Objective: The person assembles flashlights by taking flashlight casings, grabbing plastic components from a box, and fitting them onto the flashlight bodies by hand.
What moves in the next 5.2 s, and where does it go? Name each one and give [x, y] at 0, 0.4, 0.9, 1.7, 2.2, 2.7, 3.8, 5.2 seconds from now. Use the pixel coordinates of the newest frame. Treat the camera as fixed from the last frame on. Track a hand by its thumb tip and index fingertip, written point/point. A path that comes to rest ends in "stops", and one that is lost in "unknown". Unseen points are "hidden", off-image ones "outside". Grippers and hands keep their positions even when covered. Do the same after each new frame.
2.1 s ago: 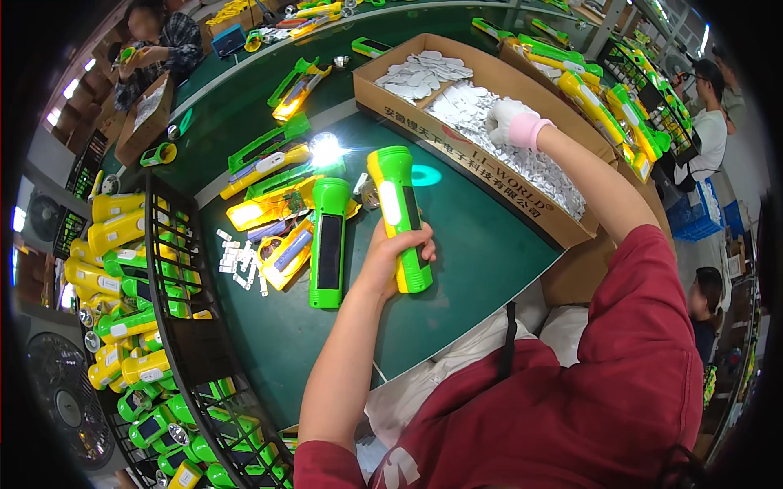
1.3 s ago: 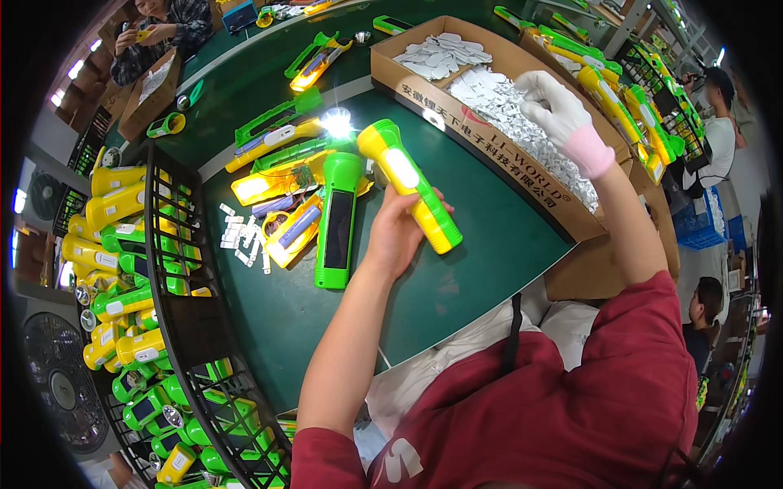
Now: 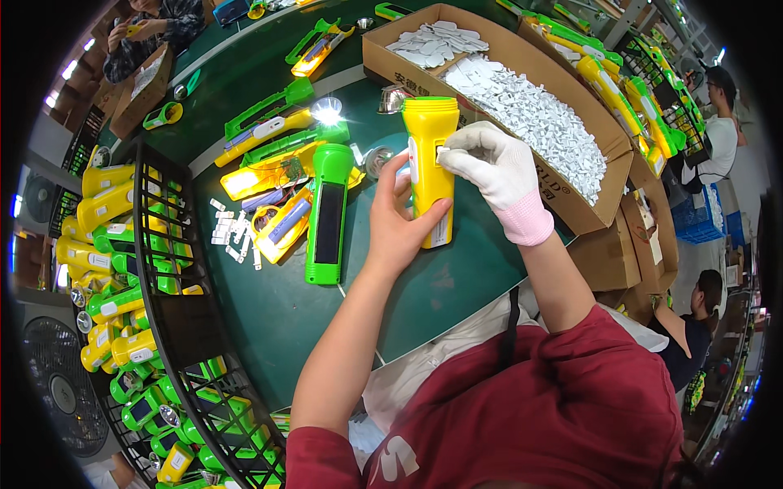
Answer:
green and yellow flashlight: [431, 171] [434, 173] [436, 174] [428, 174] [430, 171] [437, 174] [480, 183] [292, 41]
left hand: [449, 205]/[411, 152] [448, 204]/[412, 157] [447, 207]/[413, 157] [444, 204]/[407, 160] [444, 201]/[406, 158] [451, 203]/[414, 158] [440, 205]/[437, 172] [434, 218]/[424, 199]
right hand: [448, 158]/[446, 149] [448, 155]/[454, 134] [440, 145]/[432, 121] [427, 143]/[419, 117] [428, 138]/[426, 113] [435, 149]/[434, 113] [538, 125]/[508, 106] [297, 27]/[311, 24]

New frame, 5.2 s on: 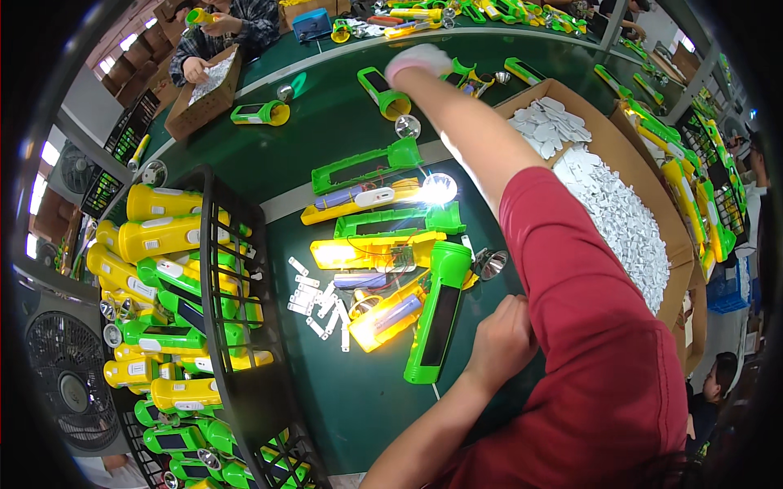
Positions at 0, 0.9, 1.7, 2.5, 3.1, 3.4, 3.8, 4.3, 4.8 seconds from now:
green and yellow flashlight: [466, 79] [470, 86] [527, 342] [540, 325] [538, 351] [538, 346] [531, 345] [537, 333] [561, 341]
left hand: [533, 324]/[530, 307] [548, 326]/[546, 312] [463, 277]/[530, 252] [483, 262]/[521, 265] [480, 265]/[516, 259] [491, 264]/[518, 262] [480, 267]/[516, 259] [511, 282]/[519, 270] [512, 286]/[526, 288]
right hand: [401, 66]/[416, 65] [459, 81]/[472, 81] [490, 329]/[516, 255] [520, 292]/[543, 256] [509, 324]/[531, 263] [513, 327]/[532, 268] [511, 330]/[527, 272] [512, 371]/[530, 308] [577, 151]/[570, 142]

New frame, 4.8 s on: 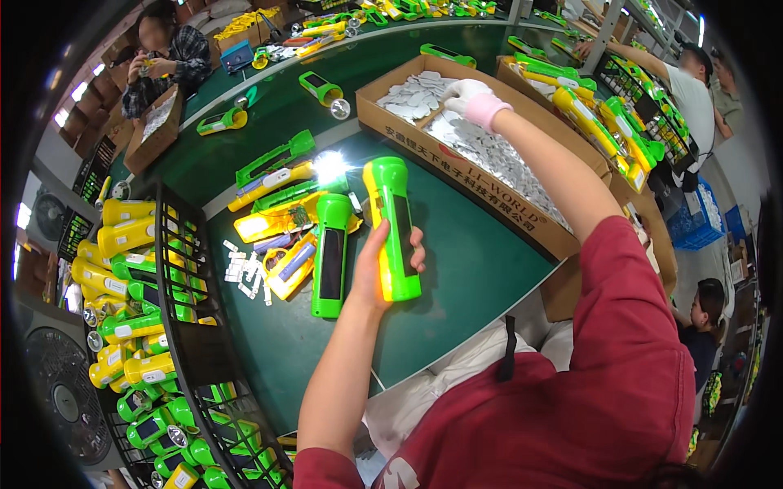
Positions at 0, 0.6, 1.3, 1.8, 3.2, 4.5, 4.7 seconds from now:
green and yellow flashlight: [393, 229] [389, 227] [373, 225] [375, 229] [403, 234] [406, 243] [409, 244]
white oval plastic cover: hidden hidden [377, 191] [378, 203] [407, 219] [410, 224] [415, 227]
left hand: [384, 220]/[402, 221] [398, 228]/[398, 214] [372, 222]/[386, 214] [356, 215]/[389, 215] [427, 246]/[404, 208] [412, 223]/[415, 213] [416, 225]/[421, 214]
right hand: [448, 107]/[444, 103] [421, 80]/[434, 81] [386, 202]/[378, 187] [379, 203]/[385, 208] [413, 217]/[411, 210] [410, 188]/[408, 187] [412, 187]/[411, 191]

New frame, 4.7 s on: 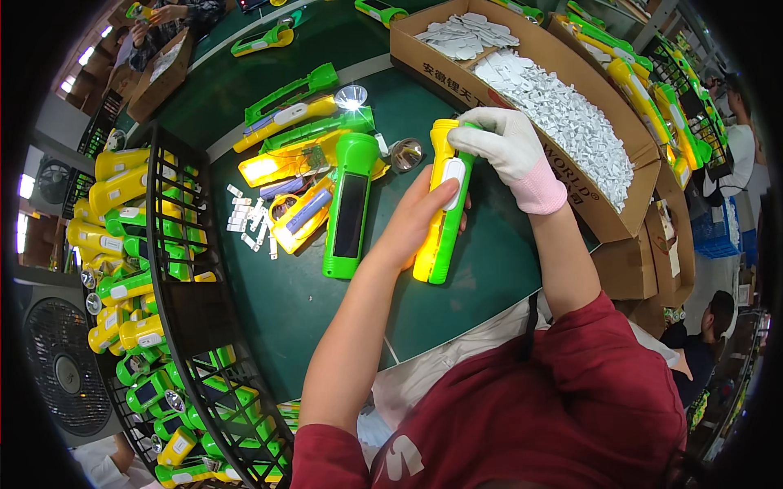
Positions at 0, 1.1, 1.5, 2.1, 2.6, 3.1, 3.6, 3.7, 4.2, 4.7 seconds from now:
green and yellow flashlight: [444, 200] [454, 190] [446, 197] [456, 185] [424, 171] [413, 167] [417, 164] [413, 162] [403, 162] [411, 155]
white oval plastic cover: [453, 181] [467, 195] [469, 196] hidden hidden hidden hidden hidden hidden hidden
small white plastic switch button: hidden hidden hidden hidden hidden hidden [482, 147] [447, 174] [424, 168] [437, 150]
left hand: [456, 180]/[459, 167] [438, 183]/[445, 153] [460, 185]/[450, 164] [474, 222]/[482, 198] [449, 201]/[445, 172] [439, 197]/[434, 164] [435, 184]/[436, 163] [423, 173]/[434, 158] [408, 161]/[422, 153] [421, 181]/[429, 151]
right hand: [456, 134]/[453, 138] [460, 148]/[433, 116] [445, 138]/[434, 125] [466, 114]/[434, 121] [533, 172]/[535, 169] [545, 120]/[547, 116] [497, 152]/[486, 144] [454, 177]/[447, 172] [430, 169]/[428, 165] [445, 146]/[445, 152]

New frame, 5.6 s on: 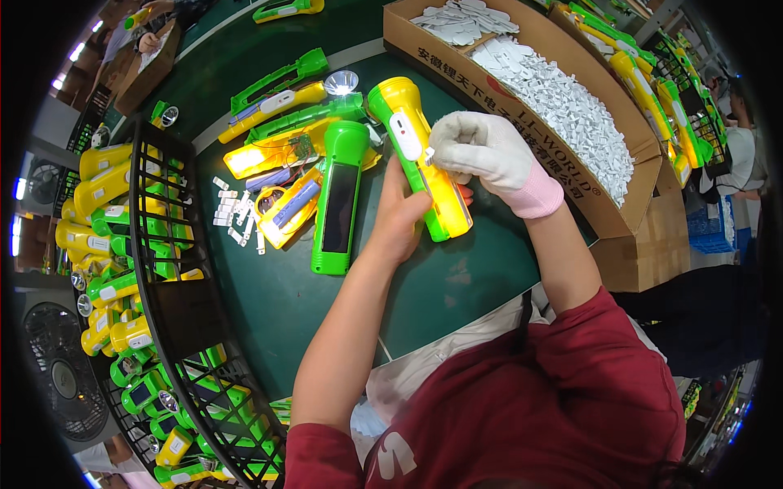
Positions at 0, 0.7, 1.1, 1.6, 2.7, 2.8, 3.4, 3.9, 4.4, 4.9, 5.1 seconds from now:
green and yellow flashlight: [420, 159] [421, 159] [418, 165] [413, 162] [402, 158] [398, 157] [416, 166] [416, 165] [425, 169] [425, 169] [431, 172]
small white plastic switch button: [429, 154] [428, 151] [427, 151] [427, 147] [445, 187] [440, 195] [459, 193] [436, 131] [435, 139] hidden hidden
left hand: [434, 198]/[435, 146] [434, 199]/[431, 142] [437, 203]/[432, 144] [424, 193]/[422, 143] [404, 180]/[408, 139] [397, 169]/[412, 138] [440, 194]/[432, 158] [432, 180]/[435, 154] [441, 193]/[446, 159] [444, 191]/[446, 158] [449, 195]/[452, 163]
right hand: [436, 154]/[433, 158] [435, 149]/[431, 155] [433, 148]/[434, 153] [433, 144]/[436, 150] [440, 199]/[451, 181] [435, 206]/[445, 188] [463, 201]/[468, 189] [443, 135]/[444, 130] [453, 136]/[453, 142] [438, 134]/[440, 126] [440, 143]/[449, 122]

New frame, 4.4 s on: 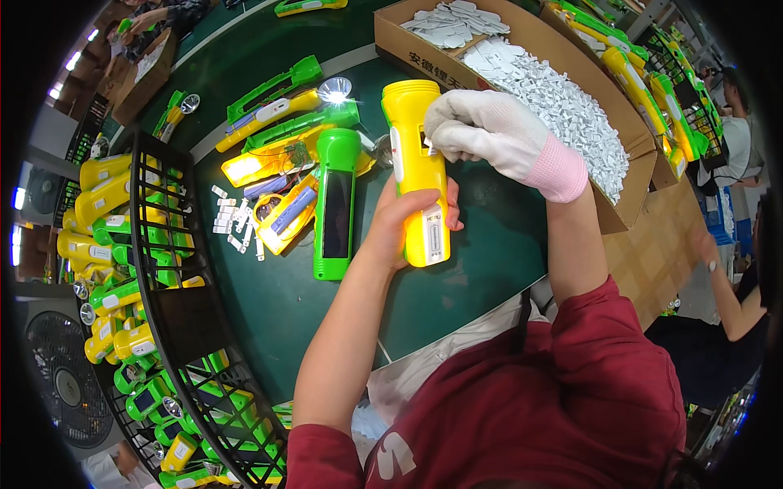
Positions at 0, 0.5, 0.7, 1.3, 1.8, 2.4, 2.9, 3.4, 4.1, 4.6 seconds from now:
green and yellow flashlight: [418, 172] [419, 172] [424, 175] [424, 178] [418, 177] [426, 177] [425, 177] [425, 180] [457, 214] [344, 24]
left hand: [435, 195]/[439, 162] [438, 193]/[439, 161] [443, 197]/[445, 165] [442, 198]/[447, 174] [438, 201]/[446, 176] [452, 206]/[455, 189] [451, 204]/[457, 179] [455, 208]/[455, 184] [459, 216]/[492, 178] [455, 203]/[443, 189]
right hand: [445, 139]/[445, 144] [429, 137]/[432, 129] [432, 146]/[441, 125] [426, 138]/[417, 116] [428, 144]/[403, 122] [435, 142]/[419, 116] [434, 139]/[415, 118] [430, 161]/[423, 122] [499, 277]/[515, 216] [355, 55]/[381, 43]

